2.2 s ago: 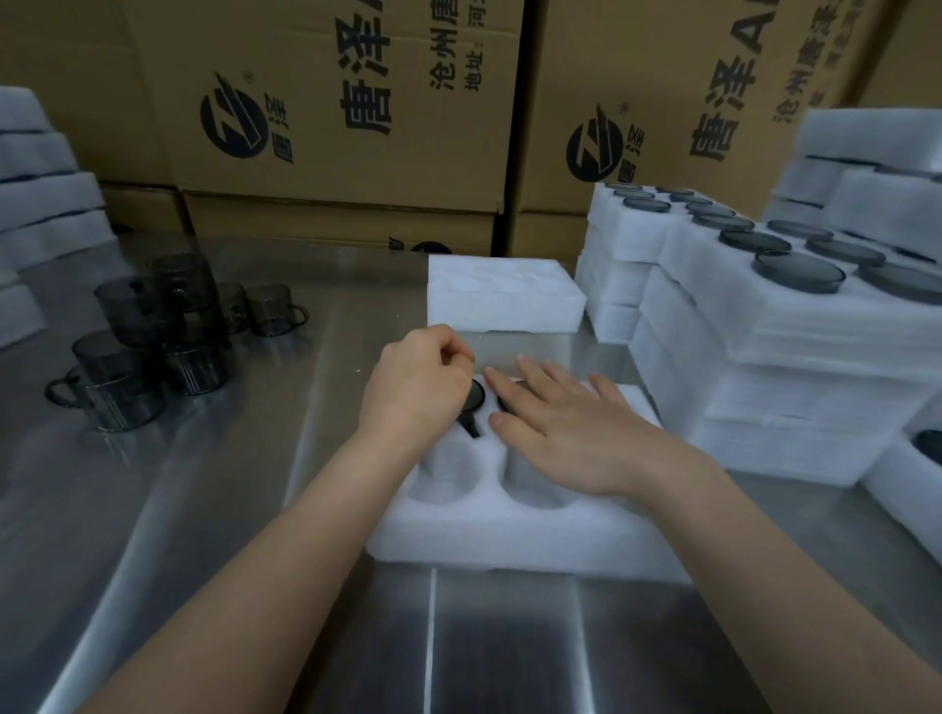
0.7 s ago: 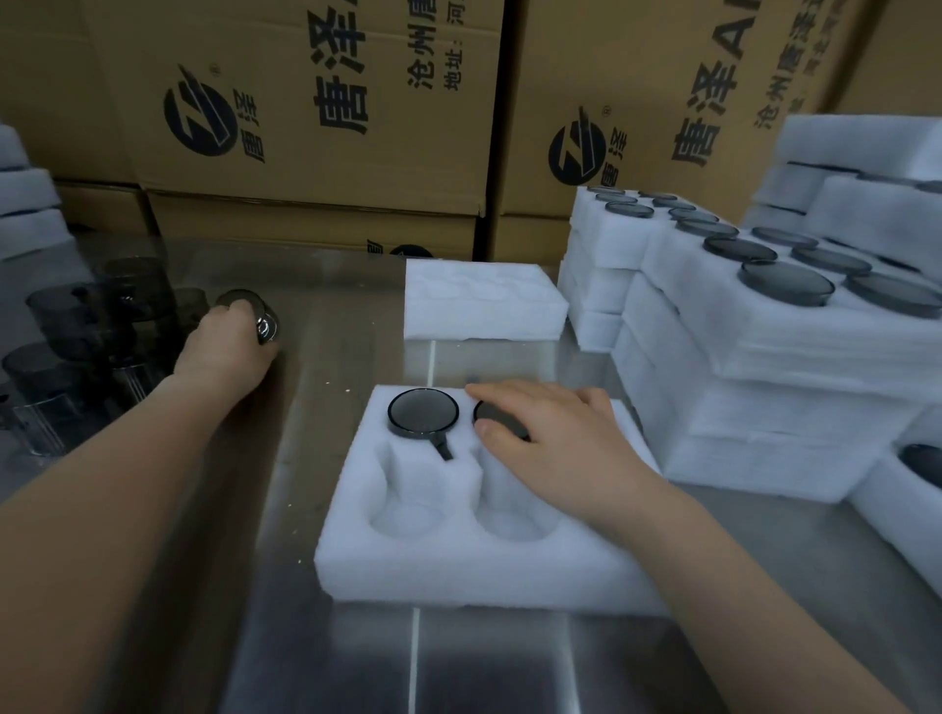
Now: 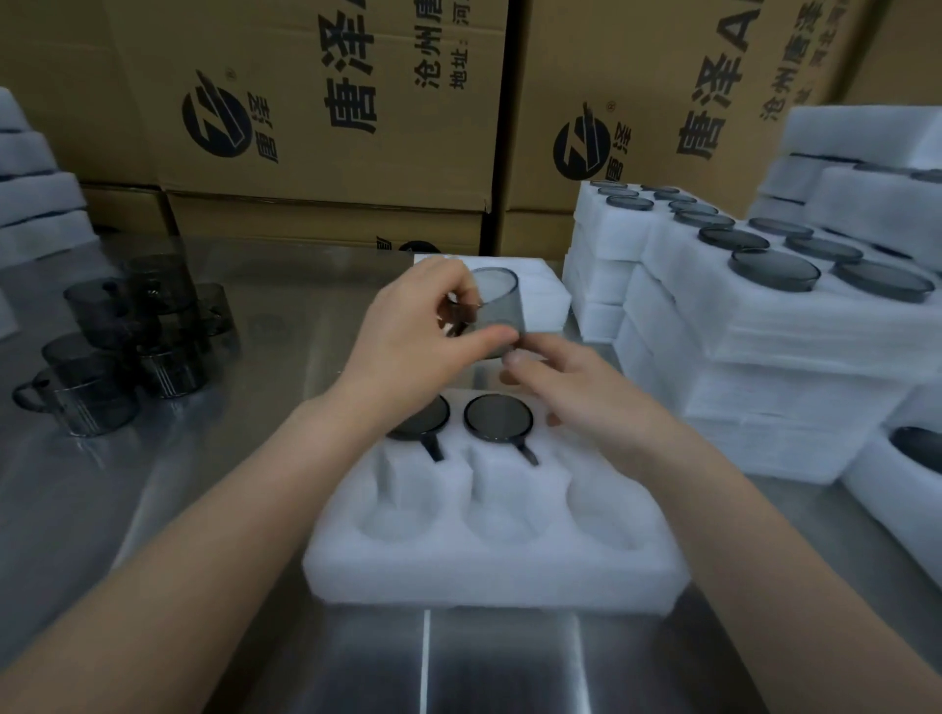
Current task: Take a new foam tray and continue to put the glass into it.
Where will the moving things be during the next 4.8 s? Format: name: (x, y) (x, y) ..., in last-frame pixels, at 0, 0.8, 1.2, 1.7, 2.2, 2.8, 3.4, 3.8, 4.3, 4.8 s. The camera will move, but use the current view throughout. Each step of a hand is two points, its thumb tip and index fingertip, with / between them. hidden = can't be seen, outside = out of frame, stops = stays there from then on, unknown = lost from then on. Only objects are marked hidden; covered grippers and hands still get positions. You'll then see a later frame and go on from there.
smoky glass mug: (490, 306) (522, 332) (537, 355) (531, 330) (517, 341) (505, 334) (516, 340) (513, 340) (500, 311) (496, 312)
left hand: (515, 329)/(468, 317) (518, 367)/(514, 276) (516, 390)/(542, 306) (524, 363)/(524, 288) (526, 371)/(545, 286) (518, 364)/(519, 286) (524, 388)/(522, 302) (525, 386)/(525, 296) (527, 345)/(506, 276) (496, 305)/(507, 318)
right hand: (500, 350)/(487, 334) (542, 318)/(524, 309) (557, 294)/(544, 329) (508, 346)/(533, 301) (565, 299)/(537, 294) (513, 333)/(532, 296) (555, 316)/(540, 311) (522, 321)/(546, 323) (548, 299)/(529, 345) (536, 322)/(514, 318)

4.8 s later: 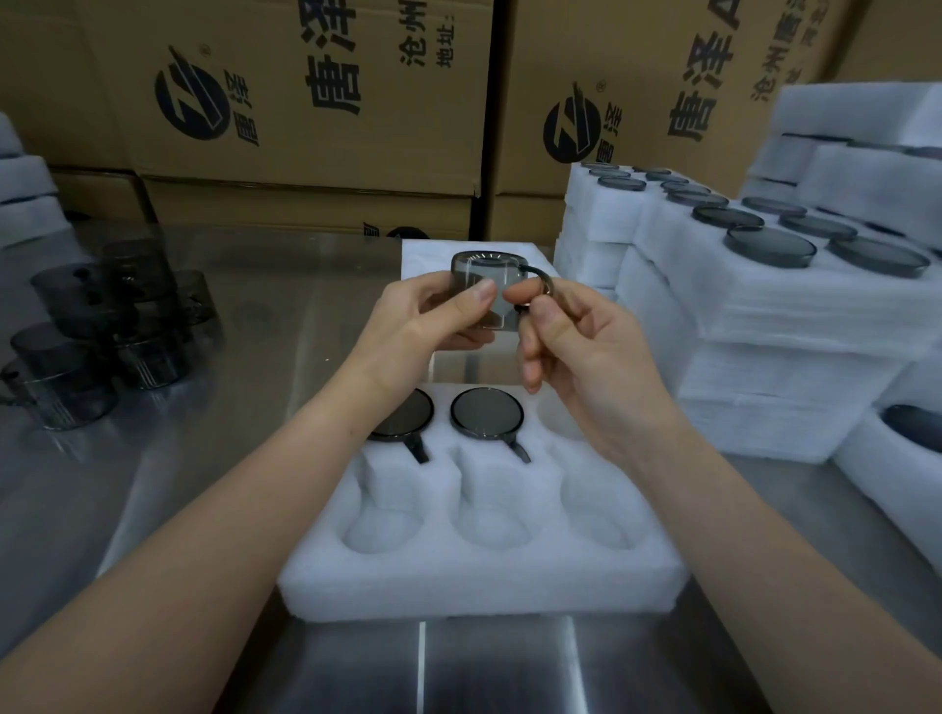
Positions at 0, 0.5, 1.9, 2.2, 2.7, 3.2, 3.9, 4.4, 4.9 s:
smoky glass mug: (489, 289) (503, 297) (522, 327) (526, 322) (523, 321) (532, 328) (530, 334) (523, 319) (544, 333)
left hand: (488, 285)/(499, 300) (508, 294)/(512, 303) (545, 381)/(515, 307) (536, 381)/(511, 295) (546, 374)/(526, 257) (534, 384)/(527, 289) (551, 380)/(537, 271) (538, 368)/(533, 251) (534, 373)/(532, 284)
right hand: (529, 302)/(506, 298) (548, 277)/(523, 314) (554, 275)/(521, 258) (566, 290)/(522, 293) (547, 282)/(502, 290) (576, 280)/(528, 278) (555, 282)/(510, 306) (554, 278)/(513, 267) (597, 263)/(528, 265)

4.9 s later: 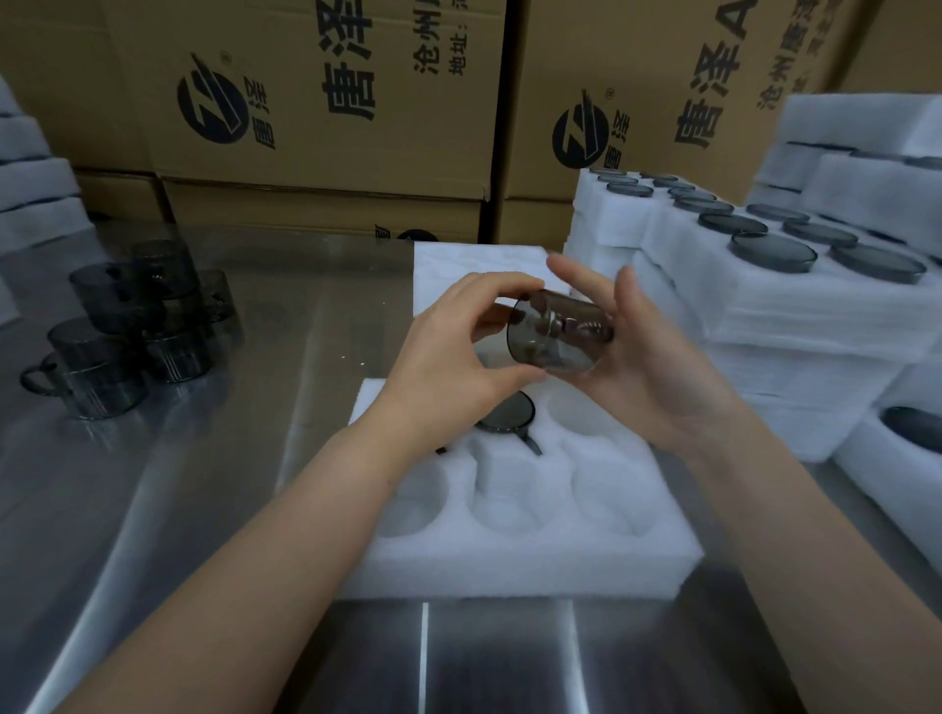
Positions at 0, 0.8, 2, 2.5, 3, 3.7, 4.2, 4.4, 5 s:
smoky glass mug: (556, 331) (577, 395) (558, 398) (560, 395) (561, 396) (580, 414) stops
smoky glass mug: (165, 268) (165, 268) hidden (162, 261) (182, 265) (505, 288) (531, 320) (539, 331) (557, 352)
left hand: (546, 370)/(546, 286) (483, 354)/(493, 363) (222, 249)/(173, 175) (201, 282)/(167, 265) (156, 282)/(159, 281) (465, 324)/(484, 313) (542, 369)/(542, 283) (534, 379)/(531, 287) (542, 392)/(543, 297)
right hand: (608, 266)/(542, 267) (559, 418)/(549, 384) (534, 381)/(526, 407) (531, 383)/(522, 404) (533, 383)/(526, 406) (557, 298)/(553, 258) (565, 307)/(550, 311) (567, 303)/(568, 332) (514, 367)/(546, 326)

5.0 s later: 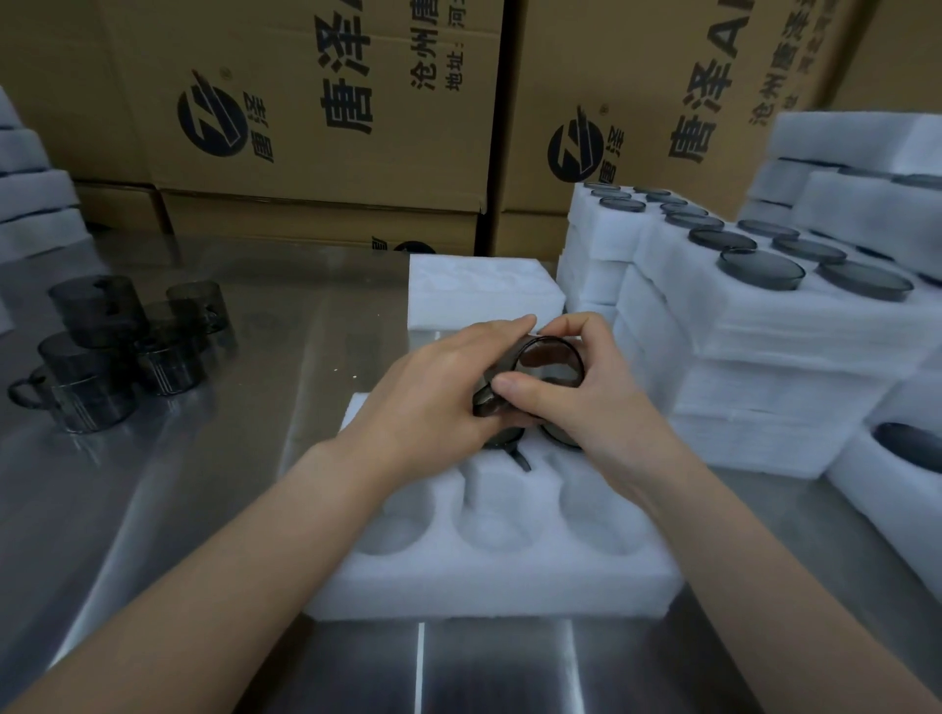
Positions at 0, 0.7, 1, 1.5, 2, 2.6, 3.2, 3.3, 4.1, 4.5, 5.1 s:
smoky glass mug: (542, 371) (516, 349) (532, 369) (517, 355) (503, 350) (523, 362) (524, 369) (526, 368) (483, 315) (488, 325) (502, 331)
left hand: (531, 409)/(533, 312) (520, 390)/(517, 308) (526, 409)/(534, 318) (515, 398)/(522, 296) (525, 397)/(512, 308) (534, 411)/(533, 320) (541, 423)/(528, 332) (544, 423)/(530, 336) (516, 354)/(490, 298) (492, 324)/(493, 320) (525, 365)/(498, 288)
right hand: (502, 384)/(536, 342) (556, 332)/(518, 329) (545, 324)/(551, 355) (502, 371)/(516, 318) (519, 356)/(517, 301) (556, 320)/(542, 340) (546, 321)/(561, 348) (554, 310)/(557, 347) (540, 328)/(514, 352) (520, 350)/(512, 338) (551, 304)/(548, 393)

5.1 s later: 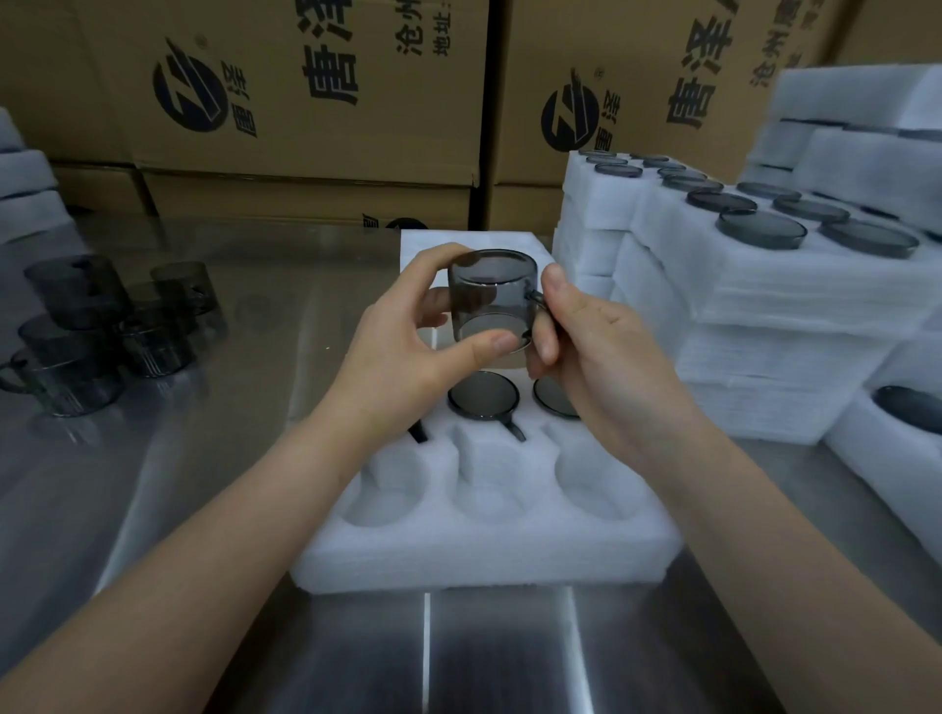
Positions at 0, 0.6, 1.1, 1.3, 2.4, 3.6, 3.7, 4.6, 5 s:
smoky glass mug: (493, 297) (508, 295) (515, 310) (514, 313) (527, 322) (512, 312) (516, 326) (354, 444) (361, 458)
left hand: (517, 332)/(488, 254) (505, 317)/(479, 223) (534, 366)/(510, 270) (522, 371)/(501, 275) (521, 372)/(513, 268) (531, 365)/(515, 253) (487, 303)/(494, 265) (396, 344)/(396, 364) (397, 341)/(400, 362)
right hand: (543, 268)/(541, 360) (515, 291)/(503, 267) (520, 284)/(513, 254) (552, 269)/(515, 250) (565, 270)/(507, 292) (539, 276)/(490, 269) (527, 289)/(497, 279) (293, 445)/(342, 391) (298, 468)/(351, 390)

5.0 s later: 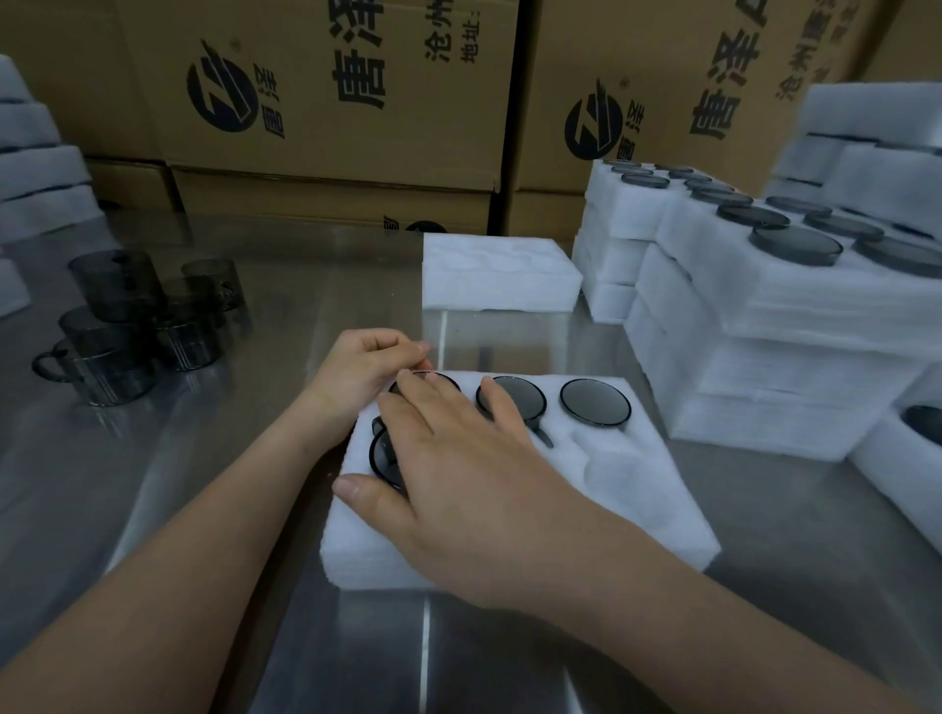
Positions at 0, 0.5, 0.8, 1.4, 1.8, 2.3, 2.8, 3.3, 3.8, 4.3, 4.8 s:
smoky glass mug: (395, 458) (390, 479) (387, 488) (416, 481) stops
smoky glass mug: (116, 284) (116, 284) (116, 284) (116, 284) (114, 277) (164, 264) (555, 312) (558, 312) (563, 354) (561, 338) (566, 338)
left hand: (424, 344)/(427, 365) (426, 345)/(426, 371) (425, 346)/(425, 371) (268, 296)/(237, 258) (209, 302)/(173, 299) (174, 270)/(198, 233) (519, 335)/(586, 298) (556, 358)/(532, 285) (560, 390)/(563, 308) (546, 368)/(555, 292) (541, 382)/(554, 289)
right hand: (337, 465)/(384, 391) (344, 493)/(380, 411) (307, 520)/(369, 394) (496, 368)/(473, 357) (543, 362)/(517, 353) (547, 357)/(520, 348) (577, 273)/(545, 275) (591, 288)/(555, 302) (554, 296)/(574, 324) (544, 366)/(537, 309) (590, 297)/(550, 315)

